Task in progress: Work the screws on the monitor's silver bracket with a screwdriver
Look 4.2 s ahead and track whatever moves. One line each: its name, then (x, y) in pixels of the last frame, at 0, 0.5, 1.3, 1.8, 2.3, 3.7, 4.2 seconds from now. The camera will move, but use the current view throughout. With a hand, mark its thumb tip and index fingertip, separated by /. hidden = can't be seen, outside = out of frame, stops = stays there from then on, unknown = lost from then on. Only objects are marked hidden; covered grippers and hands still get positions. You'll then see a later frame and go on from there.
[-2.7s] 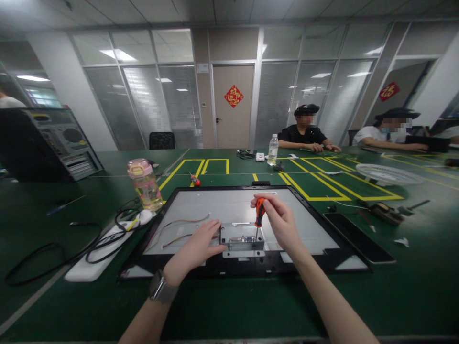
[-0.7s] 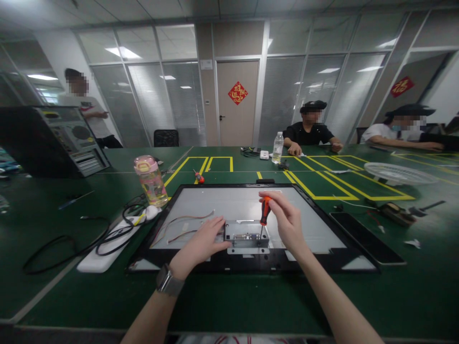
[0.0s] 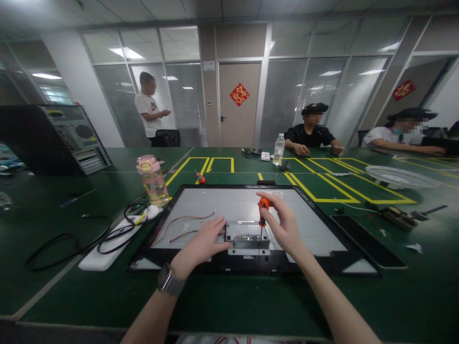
orange and black screwdriver: (263, 218) (257, 215) (252, 218) (244, 221) (237, 222) (243, 220) (244, 220)
right hand: (263, 208)/(257, 197) (262, 203)/(264, 191) (256, 207)/(258, 195) (250, 214)/(245, 203) (235, 212)/(229, 208) (251, 205)/(241, 197) (248, 207)/(242, 196)

